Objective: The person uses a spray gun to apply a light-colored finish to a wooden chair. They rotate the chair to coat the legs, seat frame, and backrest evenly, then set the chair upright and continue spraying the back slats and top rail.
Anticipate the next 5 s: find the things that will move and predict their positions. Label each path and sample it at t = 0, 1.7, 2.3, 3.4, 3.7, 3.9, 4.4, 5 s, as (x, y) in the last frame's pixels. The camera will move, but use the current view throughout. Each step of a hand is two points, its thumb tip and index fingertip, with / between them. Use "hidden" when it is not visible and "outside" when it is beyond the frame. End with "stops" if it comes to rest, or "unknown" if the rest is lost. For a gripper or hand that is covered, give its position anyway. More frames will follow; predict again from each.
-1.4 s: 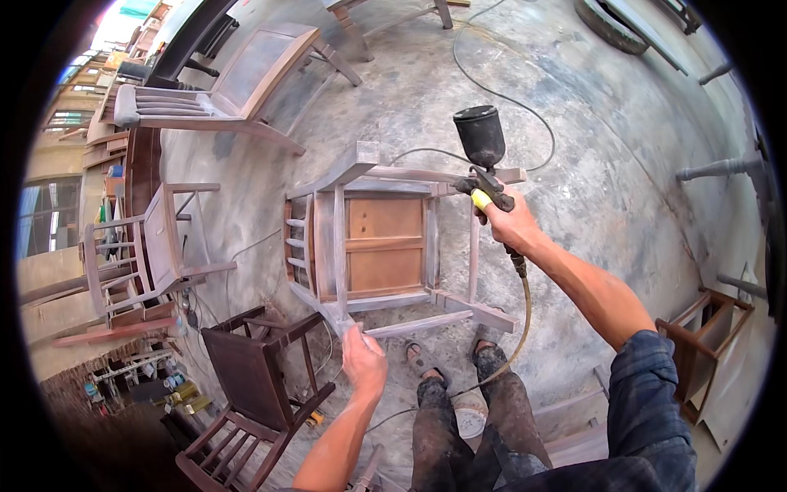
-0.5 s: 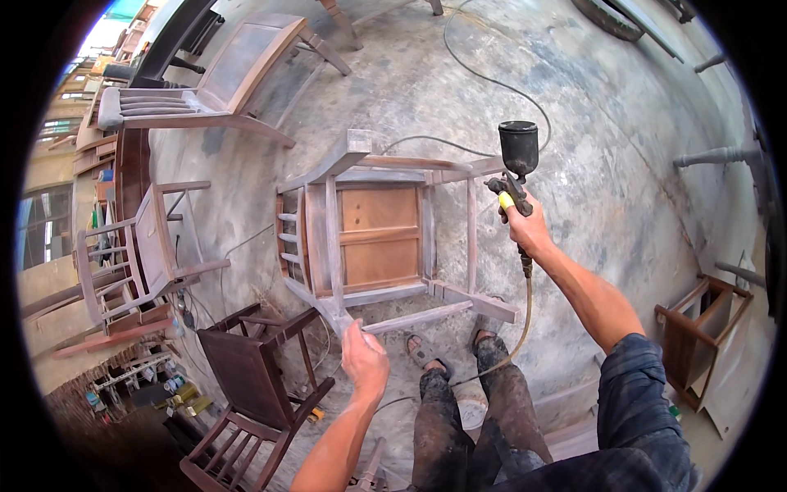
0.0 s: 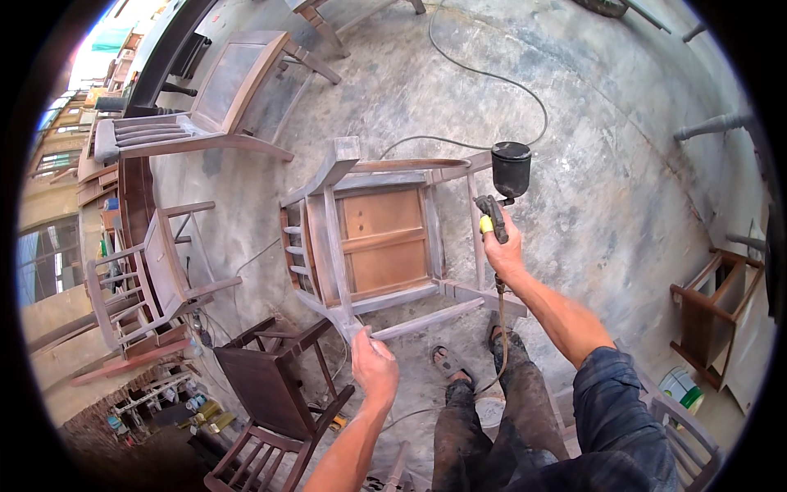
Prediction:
spray gun with black cup: (499, 204) (452, 172) (498, 165) (496, 213) (480, 225) (461, 230) (414, 248) (415, 284)
wooden chair with tan seat underside: (373, 242) (372, 244) (374, 243) (380, 241) (378, 246) (378, 247) (358, 252) (354, 256)
left hand: (375, 342)/(368, 328) (379, 340)/(371, 326) (377, 342)/(369, 327) (371, 343)/(367, 329) (373, 341)/(369, 327) (375, 339)/(370, 326) (380, 341)/(369, 328) (366, 348)/(356, 341)
right hand: (486, 227)/(490, 205) (438, 204)/(429, 178) (489, 187)/(486, 184) (478, 235)/(487, 214) (465, 248)/(474, 223) (447, 256)/(453, 227) (428, 282)/(415, 253) (441, 309)/(418, 288)

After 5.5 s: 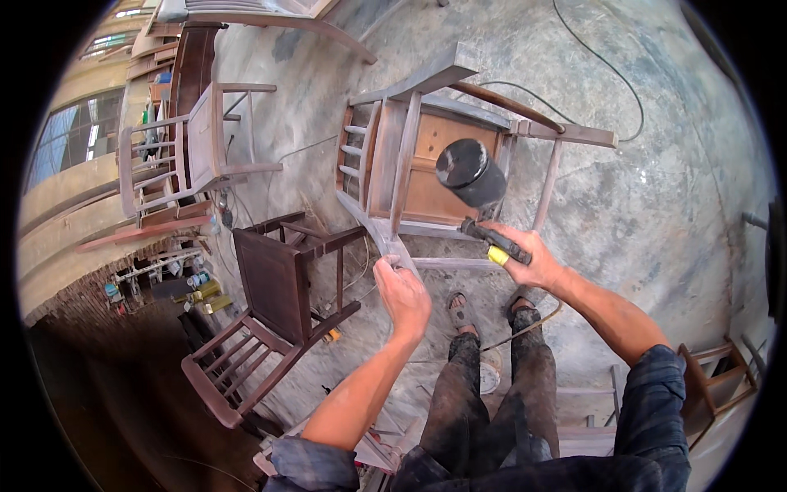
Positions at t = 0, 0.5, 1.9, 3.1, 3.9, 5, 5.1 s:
spray gun with black cup: (480, 220) (499, 156) (498, 197) (496, 170) (458, 243) (608, 229) (610, 232)
wooden chair with tan seat underside: (425, 169) (435, 165) (444, 167) (438, 162) (406, 169) (445, 173) (451, 174)
left hand: (401, 269)/(395, 258) (399, 270)/(396, 259) (383, 267)/(386, 258) (402, 269)/(399, 257) (401, 275)/(386, 264) (397, 266)/(394, 246) (389, 264)/(387, 245)
right hand: (495, 254)/(481, 225) (495, 191)/(495, 159) (498, 229)/(495, 201) (497, 215)/(492, 179) (473, 279)/(459, 248) (599, 262)/(604, 235) (603, 264)/(606, 238)

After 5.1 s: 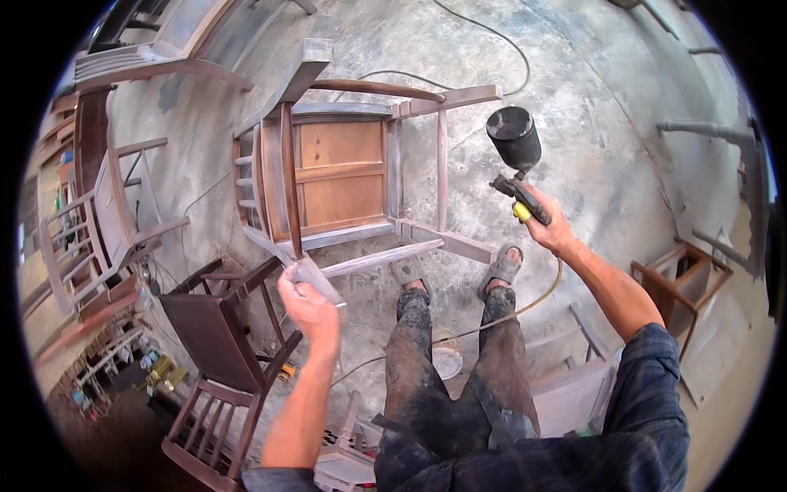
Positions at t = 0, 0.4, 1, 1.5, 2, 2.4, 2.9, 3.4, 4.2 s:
spray gun with black cup: (515, 178) (511, 215) (511, 169) (511, 161) (508, 228) (508, 157) (504, 177) (507, 254) (441, 319)
wooden chair with tan seat underside: (334, 175) (351, 172) (352, 171) (353, 172) (350, 170) (352, 169) (348, 169) (338, 179) (339, 195)
left hand: (300, 284)/(293, 266) (273, 289)/(271, 273) (275, 291)/(274, 275) (273, 293)/(271, 276) (256, 295)/(255, 278) (270, 294)/(268, 277) (278, 288)/(276, 272) (291, 280)/(286, 263) (291, 258)/(282, 242)
right hand: (518, 212)/(512, 185) (520, 239)/(510, 219) (515, 196)/(508, 174) (515, 185)/(509, 164) (522, 247)/(510, 229) (513, 187)/(505, 166) (509, 202)/(501, 181) (505, 288)/(502, 259) (429, 350)/(436, 323)

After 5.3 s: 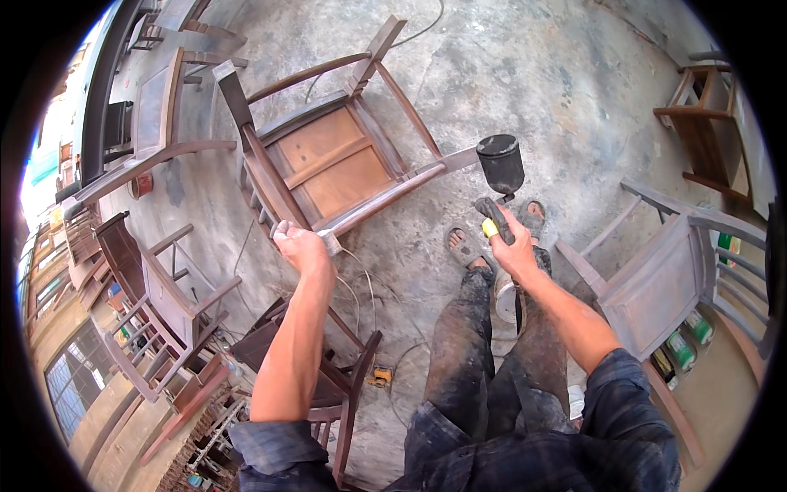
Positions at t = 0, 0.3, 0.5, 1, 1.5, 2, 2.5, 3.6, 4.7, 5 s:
spray gun with black cup: (497, 200) (460, 204) (426, 220) (461, 174) (461, 164) (396, 180) (328, 126) (308, 113) (307, 120) (320, 117)
left hand: (292, 229)/(286, 221) (292, 228)/(287, 221) (293, 228)/(289, 223) (294, 227)/(289, 222) (295, 228)/(290, 223) (302, 227)/(294, 220) (308, 227)/(293, 222) (398, 317)/(374, 305) (440, 327)/(427, 314) (441, 327)/(427, 314)
right hand: (490, 229)/(491, 206) (464, 237)/(459, 211) (436, 256)/(424, 226) (459, 204)/(455, 183) (464, 191)/(458, 173) (414, 220)/(392, 185) (344, 157)/(321, 130) (324, 146)/(303, 120) (322, 148)/(298, 125) (332, 146)/(312, 122)

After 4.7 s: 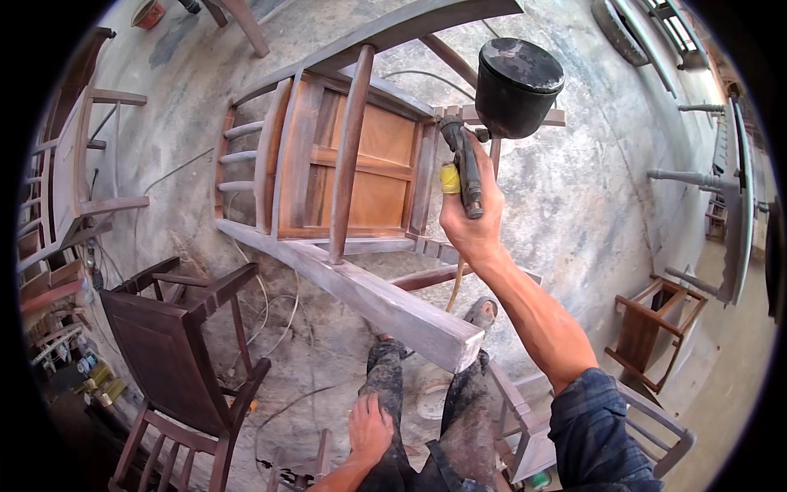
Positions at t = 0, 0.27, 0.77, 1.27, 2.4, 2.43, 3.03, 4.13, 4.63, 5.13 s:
spray gun with black cup: (480, 138) (488, 149) (475, 138) (481, 140) (507, 165) (507, 166) (520, 173) (488, 136) (516, 157) (525, 173)
right hand: (453, 178)/(468, 133) (459, 186)/(478, 145) (449, 184)/(463, 134) (451, 189)/(468, 138) (483, 190)/(500, 161) (483, 190)/(500, 162) (496, 186)/(513, 166) (457, 181)/(476, 135) (491, 187)/(506, 155) (502, 187)/(516, 167)

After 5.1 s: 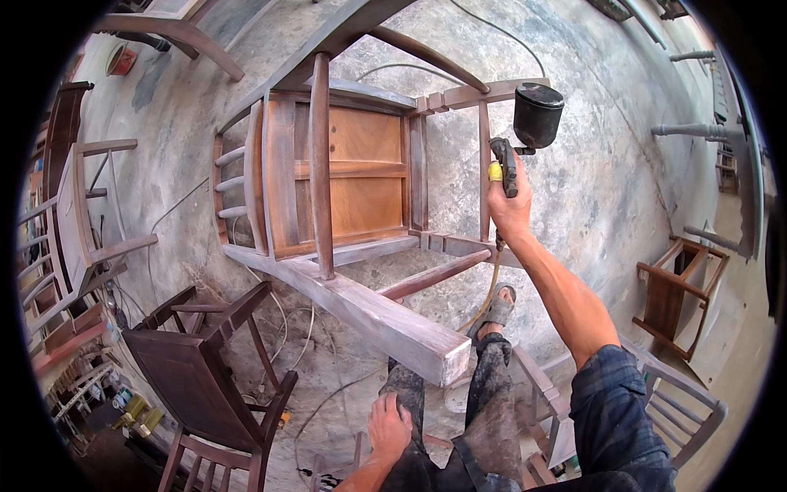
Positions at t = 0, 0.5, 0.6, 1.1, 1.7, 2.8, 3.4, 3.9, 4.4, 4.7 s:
spray gun with black cup: (515, 150) (510, 161) (510, 163) (497, 121) (463, 182) (456, 94) (464, 245) (530, 138) (546, 176) (558, 227)
wooden chair with tan seat underside: (344, 171) (344, 171) (344, 171) (354, 169) (357, 185) (345, 168) (350, 165) stops
left hand: (404, 410)/(395, 395) (404, 405)/(393, 391) (404, 402)/(393, 389) (325, 334)/(304, 312) (296, 332)/(291, 319) (308, 327)/(315, 324) (312, 321)/(321, 326) (324, 317)/(327, 320) (330, 309)/(323, 311) (325, 308)/(323, 314)
right hand: (493, 169)/(505, 146) (498, 194)/(499, 165) (502, 200)/(501, 166) (514, 174)/(504, 130) (484, 226)/(470, 184) (466, 139)/(455, 101) (493, 281)/(470, 246) (520, 178)/(522, 135) (555, 205)/(545, 181) (573, 253)/(559, 232)

